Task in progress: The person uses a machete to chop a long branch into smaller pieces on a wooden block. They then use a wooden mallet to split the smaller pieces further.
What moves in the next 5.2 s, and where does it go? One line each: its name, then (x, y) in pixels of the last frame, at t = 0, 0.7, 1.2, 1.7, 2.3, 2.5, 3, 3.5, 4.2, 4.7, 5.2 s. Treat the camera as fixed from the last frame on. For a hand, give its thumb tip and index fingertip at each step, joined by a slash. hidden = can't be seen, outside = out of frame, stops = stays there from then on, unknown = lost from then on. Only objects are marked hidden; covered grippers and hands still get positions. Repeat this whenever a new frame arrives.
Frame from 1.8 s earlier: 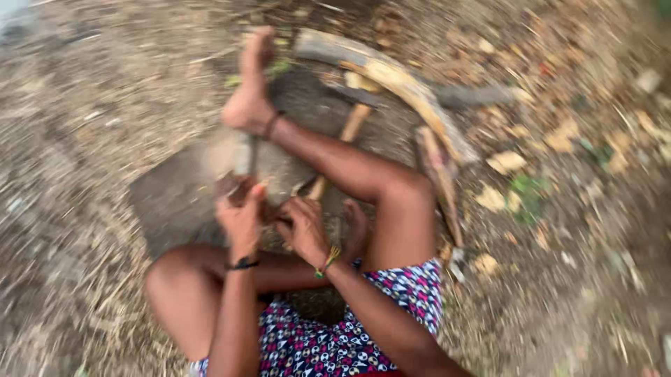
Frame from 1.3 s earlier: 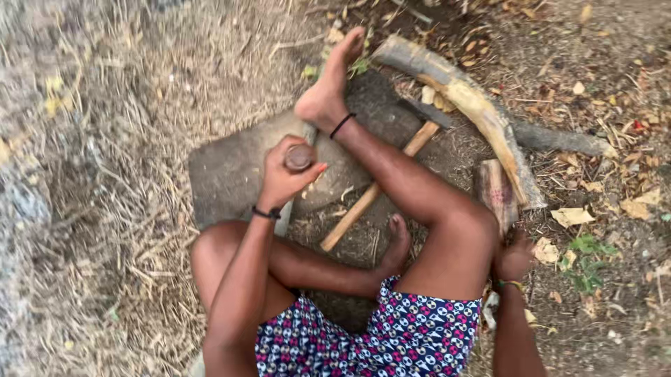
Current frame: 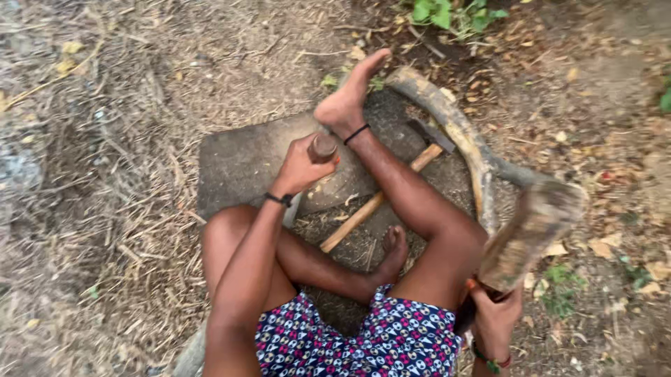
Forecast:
wooden-handled chisel: (320, 152) (360, 158) (359, 162) (354, 136) (334, 143) (314, 130) (345, 143) (347, 143) (345, 148) (334, 142) (339, 144)
wooden mallet with dark handle: (519, 246) (533, 243) (554, 248) (598, 202) (383, 155) (396, 176) (474, 183) (490, 176) (546, 177) (452, 164) (601, 165)
left hand: (338, 161)/(332, 150) (369, 171)/(369, 150) (364, 178)/(364, 163) (364, 153)/(366, 131) (347, 156)/(347, 127) (333, 130)/(329, 116) (357, 158)/(354, 142) (357, 158)/(356, 142) (356, 161)/(356, 144) (347, 157)/(347, 138) (353, 161)/(353, 144)
right hand: (476, 279)/(506, 264) (469, 275)/(483, 250) (486, 260)/(512, 242) (616, 234)/(669, 237) (399, 202)/(426, 177) (390, 218)/(409, 191) (433, 220)/(444, 214) (442, 219)/(461, 209) (403, 184)/(434, 158) (424, 213)/(463, 187) (362, 61)/(373, 50)

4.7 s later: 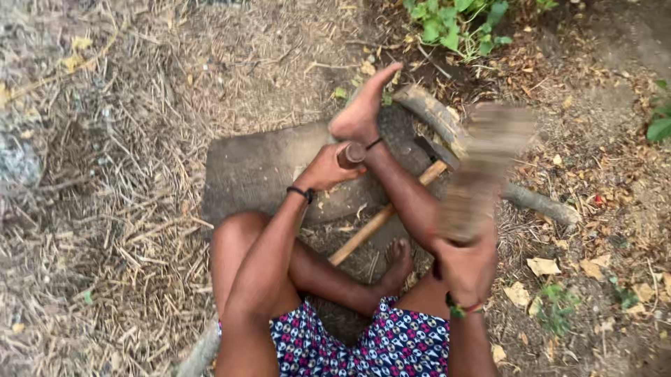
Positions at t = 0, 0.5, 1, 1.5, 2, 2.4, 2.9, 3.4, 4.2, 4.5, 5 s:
wooden-handled chisel: (348, 157) (352, 160) (350, 161) (333, 157) (315, 151) (347, 176) (348, 163) (360, 170) (361, 166) (357, 152) (364, 162)
wooden mallet with dark handle: (475, 188) (618, 199) (411, 201) (376, 182) (428, 248) (450, 281) (434, 285) (441, 279) (439, 276) (484, 263) (628, 247)
left hand: (360, 173)/(361, 154) (365, 177)/(365, 160) (360, 176)/(366, 156) (353, 181)/(354, 165) (335, 151)/(328, 149) (352, 188)/(352, 170) (366, 175)/(360, 166) (370, 185)/(369, 171) (370, 184)/(371, 170) (367, 170)/(369, 155) (374, 179)/(374, 163)
right hand: (441, 234)/(478, 210) (386, 82)/(392, 71) (410, 242)/(439, 217) (394, 225)/(412, 201) (412, 280)/(416, 280) (449, 323)/(477, 307) (454, 327)/(486, 319) (450, 319)/(479, 310) (452, 318)/(479, 310) (463, 314)/(466, 312) (650, 237)/outside

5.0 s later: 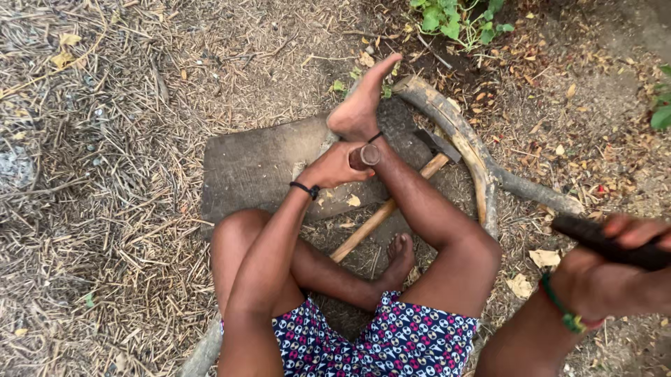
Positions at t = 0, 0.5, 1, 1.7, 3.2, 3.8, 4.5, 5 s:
wooden-handled chisel: (361, 158) (359, 155) (353, 151) (344, 150) (339, 160) (345, 156) (354, 174) (339, 169)
wooden mallet with dark handle: (629, 243) (423, 170) (631, 206) (451, 166) (500, 192) (534, 182) (638, 267) (403, 174)
left hand: (371, 175)/(370, 159) (366, 171)/(367, 152) (365, 170)/(366, 153) (356, 165)/(359, 148) (359, 172)/(356, 153) (362, 167)/(356, 155) (367, 187)/(364, 170) (351, 181)/(348, 166)
right hand: (652, 232)/outside (432, 226)/(455, 211) (604, 193)/(629, 190) (440, 225)/(456, 210) (456, 246)/(472, 243) (470, 245)/(483, 248) (535, 243)/(564, 245) (425, 242)/(446, 227)

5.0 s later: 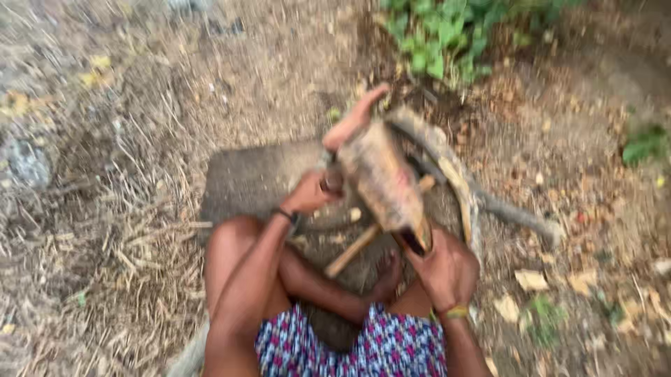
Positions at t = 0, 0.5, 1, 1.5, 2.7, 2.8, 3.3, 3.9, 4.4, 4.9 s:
wooden-handled chisel: (330, 184) (334, 184) (337, 184) (336, 179) (338, 179) (334, 177) (337, 178) (344, 184) (336, 169) (339, 174)
wooden mallet with dark handle: (388, 186) (367, 192) (462, 177) (582, 248) (456, 215) (462, 210) (512, 200) (532, 208) (440, 191) (518, 179)
right hand: (408, 249)/(427, 234) (395, 247)/(416, 235) (425, 237)/(444, 233) (511, 227)/(529, 229) (423, 267)/(441, 260) (425, 264)/(443, 258) (440, 249)/(449, 252) (439, 234)/(465, 233) (417, 246)/(440, 236) (418, 216)/(450, 217)

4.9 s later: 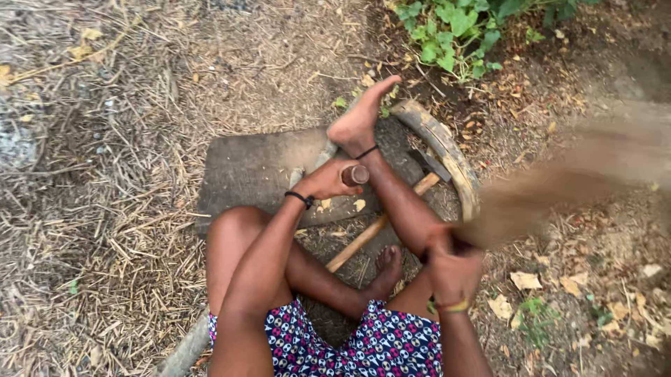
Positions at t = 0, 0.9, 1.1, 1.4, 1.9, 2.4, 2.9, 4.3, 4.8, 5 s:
wooden-handled chisel: (351, 176) (323, 160) (316, 156) (327, 161) (289, 141) (314, 142) (323, 138) (311, 126) (209, 221) (173, 254)
wooden mallet with dark handle: (545, 194) (387, 203) (410, 211) (413, 215) (368, 237) (356, 245) (360, 217) (350, 199) stops
long grey branch with a short stub: (298, 182) (298, 182) (298, 182) (298, 182) (298, 182) (298, 182) (298, 182) (298, 182) (302, 190) (283, 180)
left hand: (358, 193)/(356, 179) (346, 204)/(349, 186) (328, 152)/(328, 150) (349, 168)/(338, 162) (310, 134)/(288, 122) (324, 145)/(316, 128) (344, 153)/(339, 136) (306, 140)/(309, 115) (149, 301)/(126, 285) unknown
right hand: (436, 225)/(470, 229) (407, 256)/(425, 245) (406, 266)/(421, 256) (402, 268)/(415, 261) (357, 286)/(363, 287) (348, 285)/(351, 287) (370, 114)/(393, 111) (354, 227)/(379, 210) (348, 72)/(408, 46) (337, 68)/(400, 37)

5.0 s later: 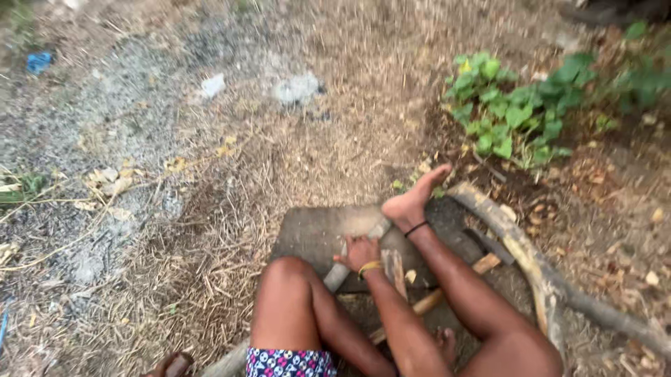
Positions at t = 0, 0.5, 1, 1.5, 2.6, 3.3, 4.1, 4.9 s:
wooden-handled chisel: (241, 329) outside outside outside (281, 219) (371, 236) (395, 264) (398, 256)
wooden mallet with dark handle: (395, 278) (395, 278) (395, 278) (395, 278) (410, 317) (406, 314) (437, 277) (598, 312)
long grey branch with a short stub: (340, 272) (340, 281) (338, 283) (347, 276) (363, 297) stops
right hand: (393, 187)/(444, 165) (334, 282)/(356, 253) (341, 301)/(327, 283) (336, 291)/(334, 286) (411, 351)/(417, 356) (410, 355)/(416, 347) (430, 332)/(457, 317) (389, 220)/(447, 199)

